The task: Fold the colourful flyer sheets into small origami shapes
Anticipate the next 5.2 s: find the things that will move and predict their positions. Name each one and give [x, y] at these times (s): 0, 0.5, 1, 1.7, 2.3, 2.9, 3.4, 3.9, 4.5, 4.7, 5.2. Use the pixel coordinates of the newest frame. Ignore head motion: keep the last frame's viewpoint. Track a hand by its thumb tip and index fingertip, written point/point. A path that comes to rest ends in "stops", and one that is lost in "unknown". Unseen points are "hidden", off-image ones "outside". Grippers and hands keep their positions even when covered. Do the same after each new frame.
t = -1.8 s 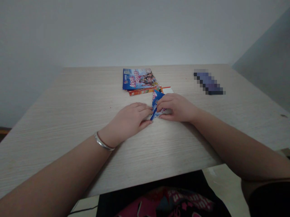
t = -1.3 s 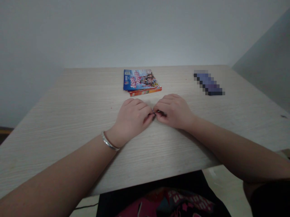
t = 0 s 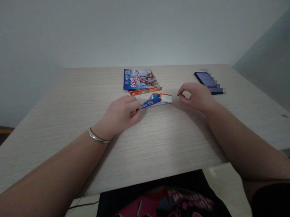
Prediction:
folded colourful flyer: [156, 100] [156, 103] [152, 107] [157, 108] [160, 111] [154, 107] [153, 110] [150, 109] [152, 112] [152, 115] [154, 105]
left hand: [142, 110]/[138, 115] [144, 110]/[144, 112] [145, 116]/[145, 118] [137, 117]/[137, 119] [134, 117]/[131, 119] [146, 119]/[150, 111] [150, 119]/[152, 113] [144, 116]/[151, 108] [147, 118]/[147, 104] [146, 118]/[147, 99] [141, 111]/[138, 113]
right hand: [179, 97]/[177, 98] [163, 107]/[159, 108] [155, 115]/[152, 118] [164, 110]/[163, 113] [169, 110]/[168, 112] [165, 111]/[160, 109] [159, 110]/[156, 102] [164, 111]/[161, 112] [164, 119]/[162, 114] [166, 116]/[161, 114] [171, 108]/[168, 109]

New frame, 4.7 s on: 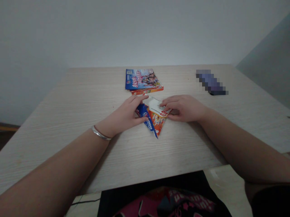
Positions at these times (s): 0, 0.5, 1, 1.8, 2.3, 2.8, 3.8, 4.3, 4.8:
folded colourful flyer: [154, 115] [155, 104] [157, 104] [158, 103] [158, 104] [160, 106] [157, 110] [153, 104] [152, 102]
left hand: [147, 117]/[149, 99] [142, 111]/[139, 112] [147, 110]/[146, 100] [148, 114]/[148, 100] [152, 117]/[151, 116] [149, 114]/[153, 113] [147, 119]/[157, 120] [149, 117]/[157, 116] [152, 117]/[155, 111]
right hand: [167, 116]/[163, 113] [173, 108]/[170, 109] [168, 107]/[175, 110] [163, 109]/[162, 102] [164, 113]/[161, 112] [169, 112]/[166, 110] [169, 115]/[165, 113] [164, 110]/[161, 103] [159, 103]/[160, 91]

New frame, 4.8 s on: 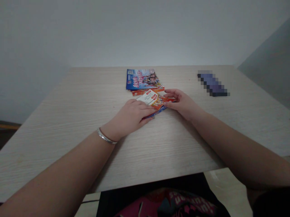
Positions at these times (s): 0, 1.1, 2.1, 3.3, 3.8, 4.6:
folded colourful flyer: [154, 102] [154, 104] [157, 106] [158, 107] stops
left hand: [154, 118]/[157, 112] [152, 119]/[156, 113] [147, 114]/[148, 105] [146, 112]/[145, 104] [148, 116]/[145, 108] [150, 124]/[155, 107]
right hand: [161, 104]/[162, 92] [163, 107]/[160, 103] [170, 103]/[167, 103] [169, 109]/[164, 104] [171, 112]/[165, 106] [169, 112]/[163, 104]

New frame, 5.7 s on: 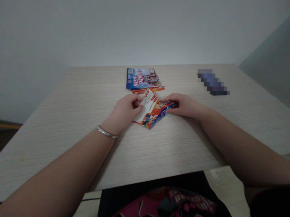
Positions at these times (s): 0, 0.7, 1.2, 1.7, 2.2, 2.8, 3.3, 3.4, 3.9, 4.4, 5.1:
folded colourful flyer: [154, 109] [155, 103] [155, 100] [153, 101] [152, 101] [152, 105] [151, 103] [150, 101] [152, 106] [155, 106] [154, 107]
left hand: [141, 107]/[140, 106] [151, 116]/[150, 113] [147, 104]/[148, 99] [146, 103]/[146, 99] [150, 110]/[149, 98] [148, 110]/[150, 111] [147, 108]/[147, 105] [145, 106]/[145, 102] [149, 116]/[151, 112] [149, 120]/[157, 118] [151, 119]/[152, 117]
right hand: [165, 112]/[159, 103] [164, 112]/[162, 102] [166, 105]/[162, 96] [164, 109]/[159, 100] [166, 107]/[161, 105] [165, 114]/[157, 109] [166, 114]/[161, 111] [166, 116]/[162, 114] [169, 107]/[165, 106] [170, 106]/[164, 109] [168, 104]/[161, 106]

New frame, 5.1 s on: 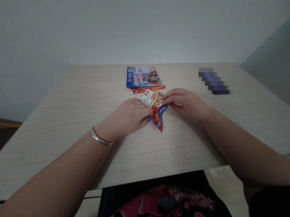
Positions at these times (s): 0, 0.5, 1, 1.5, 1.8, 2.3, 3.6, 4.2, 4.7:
left hand: [152, 119]/[152, 117] [153, 121]/[156, 117] [155, 120]/[157, 119] [155, 114]/[153, 111] [153, 113]/[154, 109] [156, 114]/[153, 104] [149, 113]/[148, 101] [149, 113]/[147, 96] [154, 110]/[156, 88]
right hand: [169, 103]/[162, 106] [169, 105]/[161, 106] [162, 105]/[160, 98] [159, 105]/[158, 95] [158, 105]/[161, 95] [161, 98]/[162, 96] [165, 96]/[169, 95] [162, 101]/[160, 93] [159, 105]/[165, 96]

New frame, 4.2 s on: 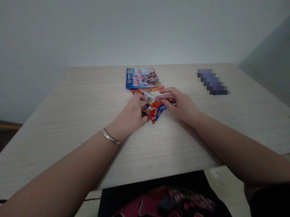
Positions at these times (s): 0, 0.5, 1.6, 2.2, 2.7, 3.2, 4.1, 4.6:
folded colourful flyer: [153, 106] [155, 105] [153, 100] [154, 116] [155, 113] [161, 107] [168, 112] [167, 112]
left hand: [150, 114]/[147, 97] [154, 111]/[156, 89] [150, 107]/[149, 88] [153, 102]/[153, 95] [152, 100]/[148, 95] [150, 99]/[151, 94] [153, 105]/[153, 100] [152, 104]/[154, 100]
right hand: [162, 102]/[160, 94] [159, 105]/[165, 97] [159, 102]/[158, 100] [156, 103]/[155, 105] [153, 109]/[155, 99] [161, 104]/[156, 98] [160, 99]/[160, 100] [160, 98]/[163, 101]

